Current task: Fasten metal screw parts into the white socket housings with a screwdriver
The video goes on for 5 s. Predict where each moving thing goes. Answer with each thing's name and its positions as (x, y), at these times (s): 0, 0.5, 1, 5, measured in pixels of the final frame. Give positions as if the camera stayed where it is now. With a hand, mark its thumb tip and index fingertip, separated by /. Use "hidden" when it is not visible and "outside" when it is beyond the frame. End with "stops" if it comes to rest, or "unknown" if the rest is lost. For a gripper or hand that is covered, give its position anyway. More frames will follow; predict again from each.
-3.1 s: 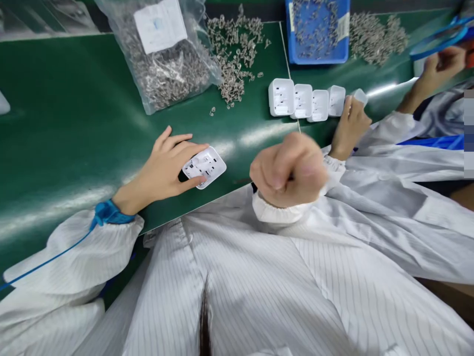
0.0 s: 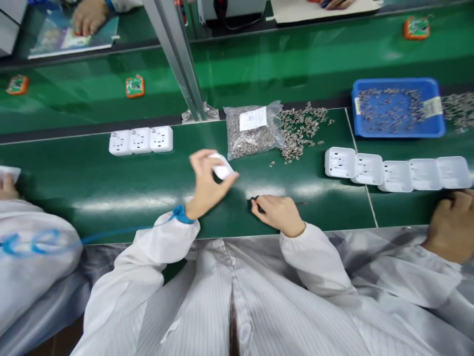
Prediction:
black-handled screwdriver: (276, 201) (270, 202) (270, 202) (311, 188)
white socket housing: (221, 166) (174, 133) (198, 135) (139, 141)
white socket housing: (340, 162) (340, 162) (340, 162) (270, 209)
left hand: (233, 173)/(222, 162) (186, 143)/(179, 136) (203, 142)/(199, 134) (271, 228)/(282, 201)
right hand: (255, 200)/(261, 208) (244, 198)/(249, 203) (244, 197)/(249, 202) (290, 175)/(289, 190)

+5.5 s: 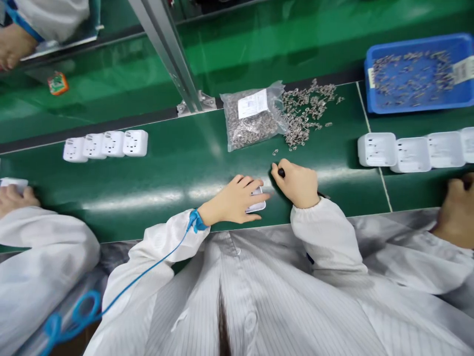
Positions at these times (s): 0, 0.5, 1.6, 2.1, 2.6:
black-handled screwdriver: (284, 175) (283, 176) (282, 174) (290, 188) (344, 184)
white socket housing: (256, 199) (160, 144) (145, 132) (145, 132) hidden
white socket housing: (378, 149) (378, 149) (378, 149) (378, 149) (363, 161)
left hand: (263, 215)/(268, 196) (172, 151)/(161, 149) (91, 126)/(90, 119) unknown
right hand: (274, 166)/(281, 173) (274, 167)/(280, 174) (274, 166)/(279, 172) (287, 176)/(286, 177) (340, 176)/(333, 171)

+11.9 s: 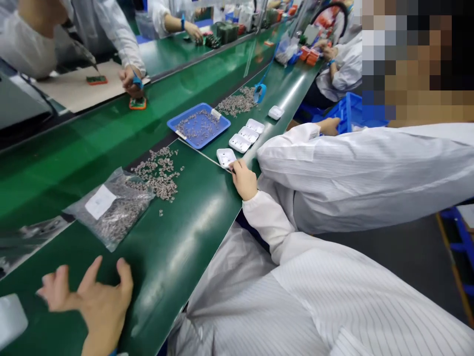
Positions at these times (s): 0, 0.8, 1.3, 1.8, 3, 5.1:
black-handled screwdriver: (233, 170) (157, 239) (155, 235) (156, 241) (167, 258) (228, 172)
white socket housing: (226, 157) (159, 261) (156, 265) (156, 268) hidden hidden
white socket housing: (239, 143) (239, 143) (239, 143) (239, 143) (239, 143) (224, 159)
left hand: (135, 269)/(106, 257) (177, 256)/(171, 237) (177, 255)/(170, 238) (176, 254)/(171, 240) (169, 258)/(159, 234) (141, 260)/(114, 247)
right hand: (232, 171)/(230, 168) (136, 208)/(159, 221) (137, 213)/(154, 224) (144, 223)/(140, 241) (134, 273)/(148, 266) (223, 173)/(225, 170)

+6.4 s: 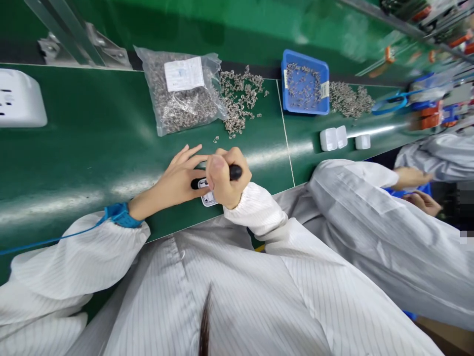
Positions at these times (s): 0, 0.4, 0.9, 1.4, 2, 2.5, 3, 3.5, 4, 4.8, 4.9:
black-handled screwdriver: (227, 174) (230, 162) (226, 172) (233, 169) (215, 178) (216, 181) (225, 174) (229, 170) (230, 171) hidden hidden
white socket housing: (210, 191) (211, 192) (211, 191) (213, 186) (208, 189) (209, 191) (217, 185) (102, 108) (61, 98) hidden hidden
left hand: (211, 188)/(212, 182) (212, 188)/(216, 181) (212, 189)/(216, 181) (211, 190)/(218, 178) (211, 189)/(216, 180) (211, 189)/(216, 179) (220, 201)/(232, 176) (127, 116)/(108, 110) (83, 109)/(68, 87) (177, 155)/(190, 121) (176, 155)/(192, 122)
right hand: (216, 153)/(223, 169) (248, 133)/(231, 153) (238, 157)/(225, 167) (255, 150)/(236, 161) (224, 163)/(219, 169) (220, 168)/(212, 175) (232, 252)/(224, 224) (219, 165)/(227, 167) (219, 167)/(226, 167) (319, 147)/(335, 140) (328, 148)/(333, 142)

